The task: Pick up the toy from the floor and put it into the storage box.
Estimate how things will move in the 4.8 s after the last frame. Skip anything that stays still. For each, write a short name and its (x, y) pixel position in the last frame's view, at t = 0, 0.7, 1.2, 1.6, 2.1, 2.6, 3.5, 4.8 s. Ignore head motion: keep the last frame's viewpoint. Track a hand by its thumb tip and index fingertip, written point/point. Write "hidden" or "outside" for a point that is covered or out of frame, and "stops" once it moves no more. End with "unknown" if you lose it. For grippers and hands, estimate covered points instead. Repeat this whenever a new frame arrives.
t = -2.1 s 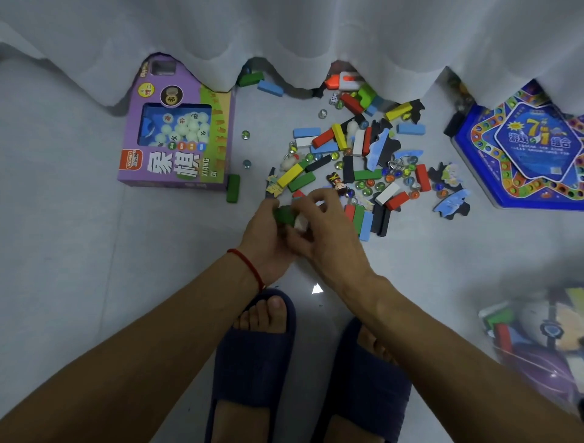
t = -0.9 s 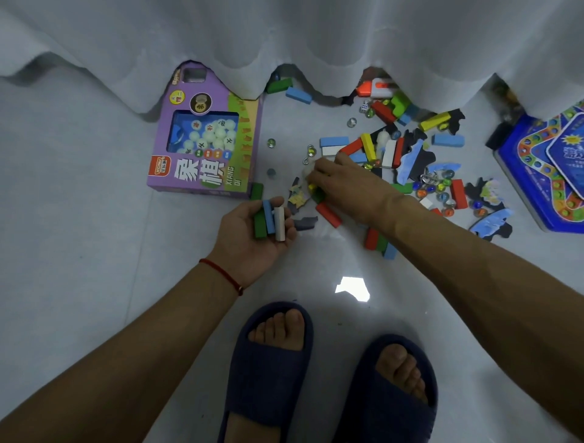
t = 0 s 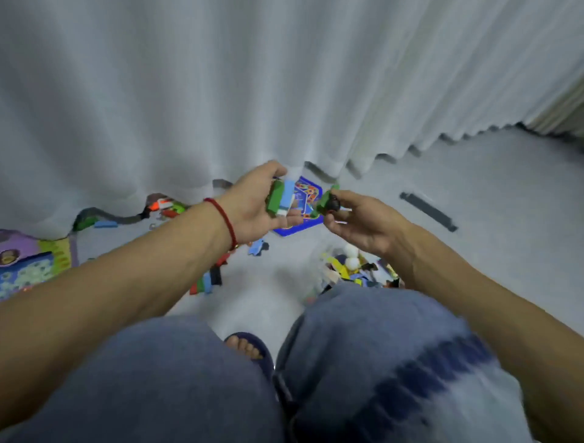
bunch of red, green and blue blocks: (201, 285) (201, 285) (201, 285) (207, 280) (201, 287) (193, 283) (198, 266) hidden
bunch of black and red blocks: (216, 273) (216, 273) (216, 271) (220, 269) (216, 265) (223, 269) (235, 268) hidden
left hand: (290, 174)/(297, 188) (222, 226)/(225, 229) (193, 296)/(188, 277) (215, 283)/(202, 267) (206, 286)/(199, 276) (194, 267)/(193, 267) (192, 254)/(198, 258) (139, 259)/(149, 251)
right hand: (330, 195)/(328, 200) (310, 227)/(304, 227) (208, 280)/(210, 254) (210, 272)/(215, 258) (213, 269)/(216, 251) (219, 268)/(220, 260) (227, 258)/(234, 251) (228, 233)/(224, 233)

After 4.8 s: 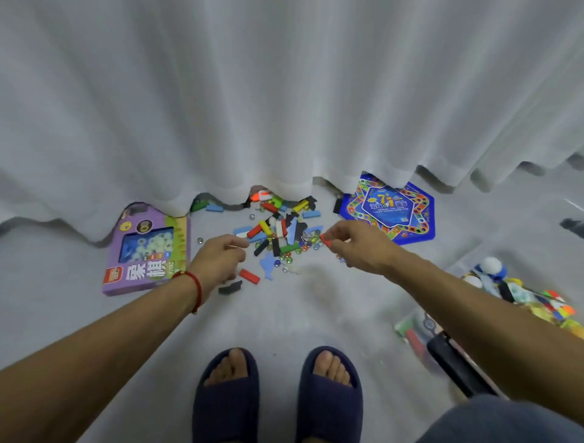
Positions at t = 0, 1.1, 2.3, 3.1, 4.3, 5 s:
orange, white and green plastic toy: (263, 196) (266, 206) (329, 250) (355, 298) (543, 312) (512, 337)
blue glass marble: hidden hidden (317, 339) (300, 317) (479, 285) hidden
left hand: (241, 251)/(250, 244) (227, 228)/(223, 211) (299, 343)/(296, 349) (304, 316)/(304, 314) (495, 274)/(495, 280) (313, 323)/(320, 311)
right hand: (330, 240)/(324, 239) (270, 221)/(275, 199) (311, 266)/(334, 249) (343, 319)/(365, 297) (548, 289)/(535, 301) (360, 325)/(364, 303)

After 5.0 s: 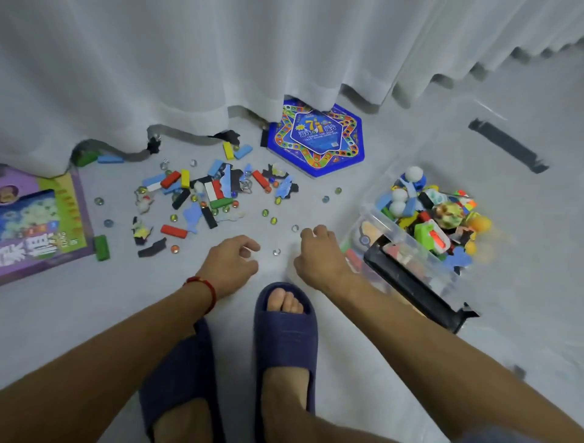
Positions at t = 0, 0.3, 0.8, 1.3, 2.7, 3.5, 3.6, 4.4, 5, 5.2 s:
handful of glass marbles: hidden hidden (240, 247) (232, 240) (157, 286) hidden hidden (211, 251) (354, 168) (456, 158)
left hand: (254, 264)/(259, 250) (280, 257)/(285, 244) (245, 243)/(247, 243) (241, 238)/(241, 236) (156, 262)/(166, 267) (154, 259)/(142, 277) (150, 257)/(147, 280) (213, 238)/(219, 237) (363, 138)/(381, 161) (492, 104)/(470, 147)
right hand: (302, 255)/(304, 233) (321, 249)/(314, 232) (313, 194)/(317, 180) (353, 187)/(355, 185) (262, 215)/(266, 202) (196, 267)/(184, 259) (189, 270)/(178, 262) (279, 202)/(276, 195) (412, 159)/(402, 152) (504, 180)/(486, 183)

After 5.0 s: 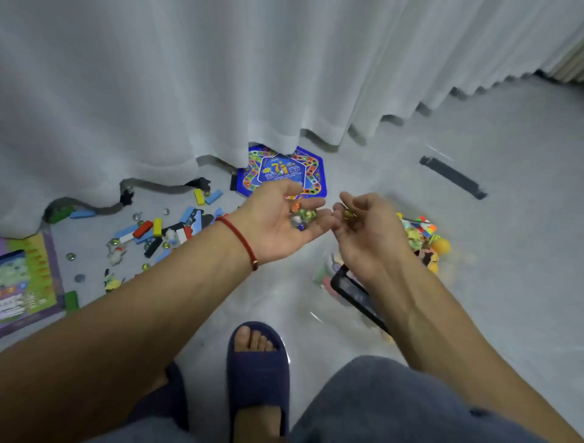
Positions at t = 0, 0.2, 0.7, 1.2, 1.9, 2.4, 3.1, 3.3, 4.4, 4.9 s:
handful of glass marbles: (300, 216) (381, 203) hidden hidden hidden hidden hidden hidden hidden hidden
pair of green and blue blocks: (73, 214) (73, 214) (73, 214) (73, 214) (73, 214) (63, 210) (107, 221) (111, 220) (111, 217) (130, 206)
black flat puzzle piece: (201, 184) (201, 184) (201, 184) (201, 184) (201, 184) (201, 184) (183, 186) (189, 188) hidden hidden
left hand: (304, 191)/(323, 207) (397, 162)/(393, 192) (354, 186)/(357, 202) (139, 255)/(145, 255) (24, 212)/(6, 186) (78, 234)/(71, 209) (113, 232)/(103, 223) (122, 225)/(108, 212) (122, 224)/(105, 206) (140, 211)/(130, 195)
right hand: (348, 205)/(339, 200) (426, 217)/(412, 220) (463, 235)/(432, 232) (248, 207)/(247, 214) (131, 192)/(115, 175) (124, 211)/(118, 203) (188, 188)/(182, 184) (193, 190)/(187, 186) (230, 168)/(231, 163) (219, 183)/(218, 172)

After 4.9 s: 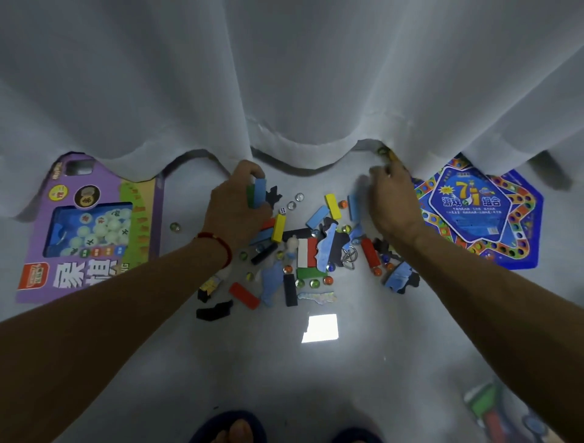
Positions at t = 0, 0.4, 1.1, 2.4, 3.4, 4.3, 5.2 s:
pair of green and blue blocks: (256, 193) (298, 203) outside hidden hidden hidden hidden
orange ball: hidden (383, 169) outside hidden hidden hidden hidden
bunch of blue and black puzzle pieces: (400, 276) (400, 276) hidden (397, 268) (370, 290) (393, 382) hidden
left hand: (266, 204)/(261, 180) (309, 206)/(302, 190) unknown
right hand: (372, 188)/(375, 172) (392, 177)/(389, 159) outside (390, 288)/(392, 228) (356, 291)/(367, 277) (470, 366)/(457, 350) outside

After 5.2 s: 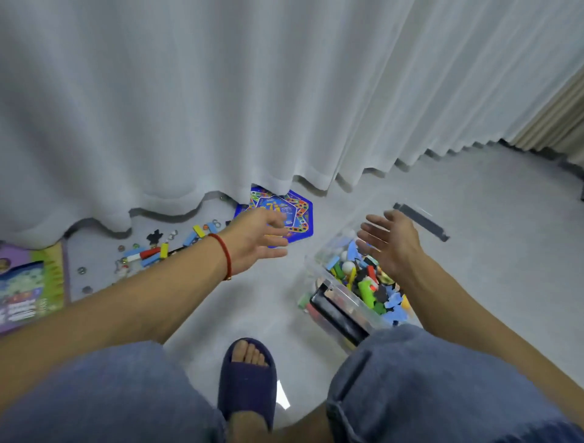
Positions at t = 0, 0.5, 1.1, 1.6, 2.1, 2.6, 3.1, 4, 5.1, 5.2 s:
bunch of dark and blue puzzle pieces: (200, 251) (200, 251) (194, 251) (192, 245) (193, 246) (205, 248) (218, 265) hidden hidden hidden
red block: (144, 293) (144, 293) (157, 288) (159, 288) hidden hidden hidden hidden hidden hidden
left hand: (281, 226)/(287, 223) (126, 308)/(133, 303) (168, 288)/(149, 271) (170, 289)/(153, 272) (172, 287)/(154, 272) (170, 300)/(153, 288) (164, 291)/(147, 285) (245, 231)/(246, 231) (181, 289)/(175, 275) (176, 293)/(173, 282)
right hand: (382, 217)/(364, 220) (204, 271)/(209, 257) (180, 261)/(194, 242) (183, 256)/(186, 237) (184, 255)/(190, 238) (194, 251)/(206, 242) (203, 265)/(216, 258) (350, 233)/(339, 234) (180, 292)/(191, 275) (182, 293)/(191, 276)

